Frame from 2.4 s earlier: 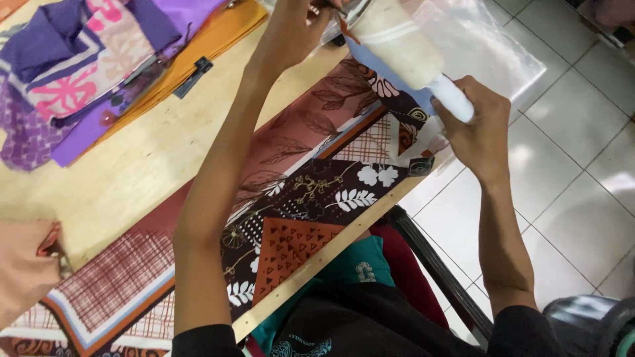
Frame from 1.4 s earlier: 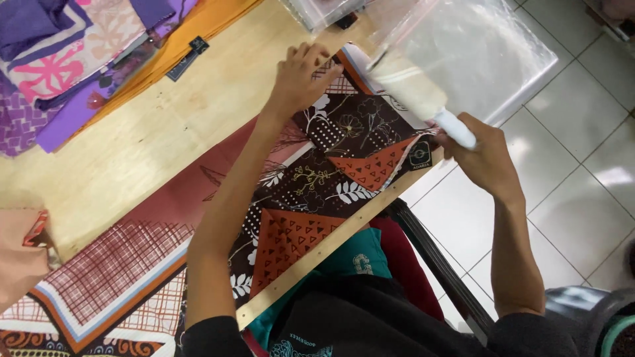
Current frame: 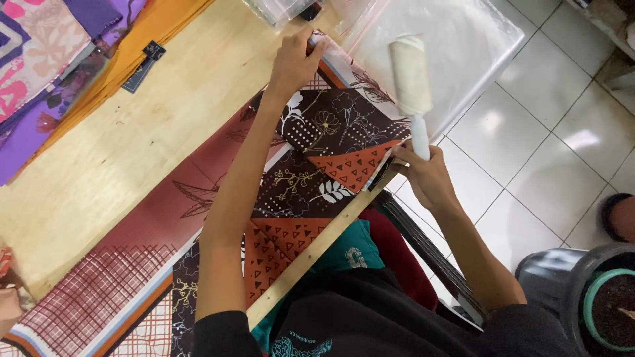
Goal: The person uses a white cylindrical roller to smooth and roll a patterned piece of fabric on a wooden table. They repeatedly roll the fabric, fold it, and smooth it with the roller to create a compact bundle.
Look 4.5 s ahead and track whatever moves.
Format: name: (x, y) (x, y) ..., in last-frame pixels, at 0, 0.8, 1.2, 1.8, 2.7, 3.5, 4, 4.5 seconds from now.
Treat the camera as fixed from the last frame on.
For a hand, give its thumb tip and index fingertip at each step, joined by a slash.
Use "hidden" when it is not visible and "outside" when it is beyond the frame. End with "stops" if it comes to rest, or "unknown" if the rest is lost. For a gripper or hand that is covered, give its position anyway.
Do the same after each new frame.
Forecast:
white lint roller: (412, 89) (444, 87) (453, 130) (430, 132) (413, 122) (415, 112) (447, 133) (395, 75)
left hand: (325, 39)/(315, 50) (324, 37)/(318, 36) (326, 35)/(318, 34) (324, 45)/(319, 26) (362, 189)/(371, 166) (358, 172)/(368, 163) (365, 171)/(356, 139) (349, 81)/(352, 51)
right hand: (394, 150)/(401, 153) (404, 149)/(420, 147) (388, 168)/(403, 165) (388, 183)/(393, 195) (384, 170)/(388, 173) (389, 170)/(389, 170) (429, 180)/(428, 197) (411, 118)/(416, 105)

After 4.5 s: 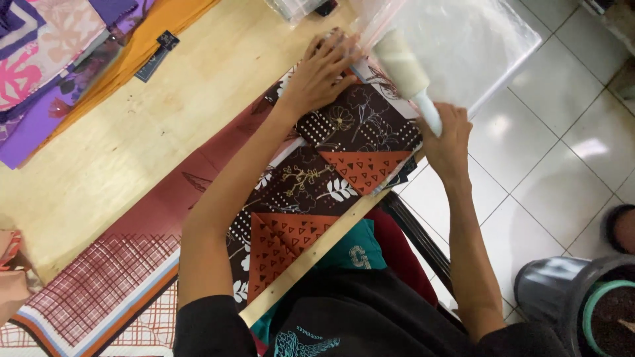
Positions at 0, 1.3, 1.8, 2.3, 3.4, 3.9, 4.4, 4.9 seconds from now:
white lint roller: (407, 75) (434, 123) (412, 140) (413, 136) (385, 52) (361, 94) (395, 104) (451, 120)
left hand: (360, 79)/(365, 50) (377, 191)/(356, 115) (376, 191)/(355, 116) (369, 176)/(348, 110) (339, 109)/(296, 56) (356, 69)/(361, 37) (360, 70)/(362, 37) (362, 71)/(367, 33)
right hand: (420, 120)/(426, 107) (438, 162)/(446, 172) (426, 179)/(442, 175) (432, 179)/(436, 187) (395, 101)/(400, 99) (348, 135)/(343, 136) (382, 143)/(369, 141) (420, 165)/(412, 161)

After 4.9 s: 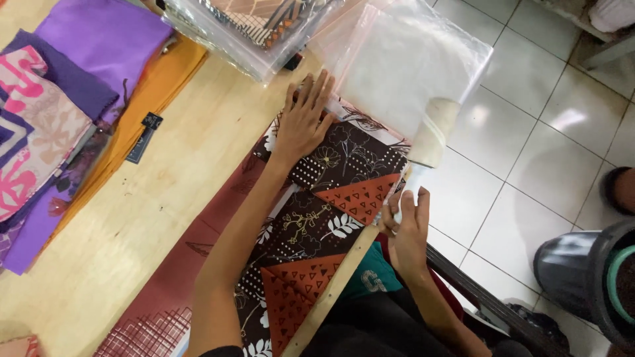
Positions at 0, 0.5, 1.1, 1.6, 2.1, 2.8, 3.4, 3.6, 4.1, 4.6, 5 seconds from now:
white lint roller: (430, 144) (447, 81) (372, 117) (419, 148) (397, 141) (332, 118) (329, 84) (314, 117) (335, 166) (351, 196) (383, 205)
left hand: (338, 112)/(335, 78) (346, 121)/(345, 92) (331, 115)/(338, 88) (336, 116)/(341, 87) (357, 125)/(362, 94) (313, 164)/(277, 131) (314, 171)/(274, 140) (313, 172)/(273, 141) (287, 117)/(300, 103) (331, 142)/(326, 108) (336, 141)/(330, 104)
right hand: (412, 190)/(403, 187) (445, 122)/(439, 113) (397, 95)/(402, 101) (442, 121)/(452, 127) (422, 113)/(434, 121) (365, 147)/(361, 133) (350, 113)/(352, 105) (341, 135)/(343, 125) (373, 174)/(367, 161) (392, 203)/(376, 186) (427, 220)/(413, 201)

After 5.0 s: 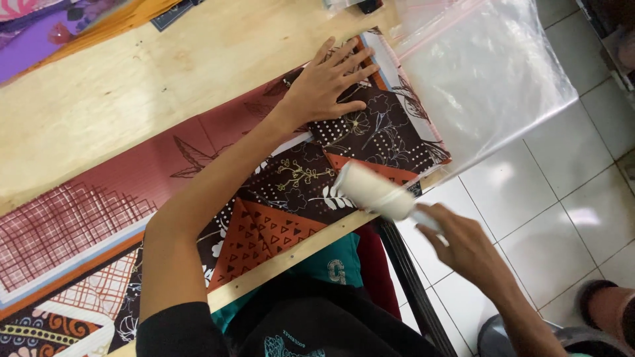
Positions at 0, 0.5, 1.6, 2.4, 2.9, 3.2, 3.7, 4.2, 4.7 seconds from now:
white lint roller: (384, 197) (359, 220) (428, 155) (466, 145) (463, 144) (425, 149) (356, 97) (382, 44) (361, 67)
left hand: (371, 108)/(384, 66) (392, 141)/(410, 106) (390, 202)/(383, 139) (371, 145)/(365, 90) (348, 129)/(334, 64) (346, 130)/(333, 65) (320, 110)/(302, 64) (323, 111)/(300, 60) (309, 98)/(298, 53)
right hand: (421, 232)/(417, 208) (394, 251)/(387, 229) (442, 191)/(453, 182) (472, 191)/(479, 182) (466, 190)/(472, 181) (438, 190)/(442, 177) (378, 135)/(381, 122) (392, 94)/(396, 84) (379, 113)/(382, 100)

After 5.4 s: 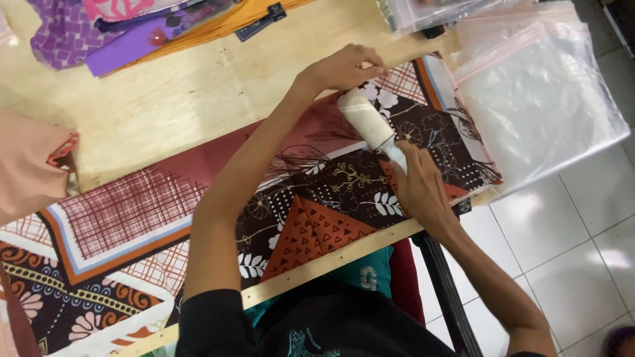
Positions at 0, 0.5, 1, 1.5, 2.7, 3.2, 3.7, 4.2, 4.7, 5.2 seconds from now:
white lint roller: (372, 127) (303, 151) (297, 146) (310, 130) (332, 191) (353, 182) (375, 203) (387, 207) (441, 198) (437, 193)
left hand: (383, 71)/(384, 76) (282, 152)/(262, 112) (284, 152)/(270, 116) (283, 151)/(268, 113) (311, 237)/(290, 162) (310, 237)/(289, 161) (311, 236)/(290, 161) (312, 236)/(291, 161) (309, 198)/(304, 152) (417, 201)/(426, 120)
right hand: (392, 164)/(396, 148) (327, 188)/(325, 173) (319, 185)/(319, 171) (333, 169)/(332, 157) (342, 228)/(348, 219) (362, 223)/(366, 209) (374, 247)/(383, 230) (393, 250)/(398, 238) (443, 242)/(455, 229) (446, 232)/(455, 220)

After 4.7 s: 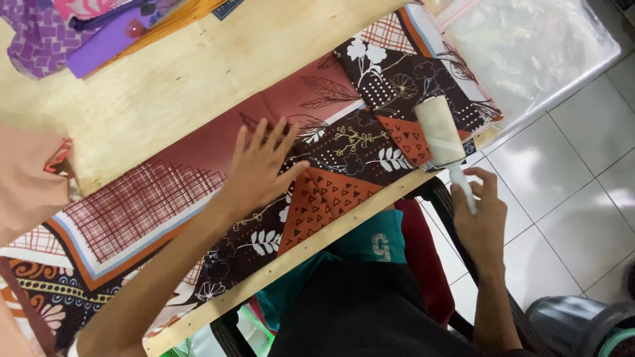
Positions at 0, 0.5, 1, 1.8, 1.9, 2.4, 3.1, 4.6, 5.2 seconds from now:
white lint roller: (443, 144) (439, 142) (507, 107) (433, 52) (442, 52) (443, 41) (425, 20) (373, 109) (395, 120)
brown and rust patterned fabric: (246, 184) (246, 184) (246, 184) (246, 184) (246, 184) (246, 184) (246, 184) (252, 175) (255, 172)
left hand: (312, 166)/(300, 121) (420, 153)/(416, 69) (419, 151)/(416, 71) (420, 72)/(408, 16) (419, 77)/(402, 19) (417, 80)/(400, 21) (415, 82)/(398, 24) (429, 42)/(438, 31) (404, 62)/(415, 32)
right hand: (453, 187)/(462, 172) (454, 178)/(461, 165) (511, 152)/(523, 138) (451, 93)/(457, 81) (454, 89)/(460, 77) (452, 83)/(456, 75) (439, 57)/(441, 49) (393, 144)/(391, 125) (416, 156)/(419, 138)

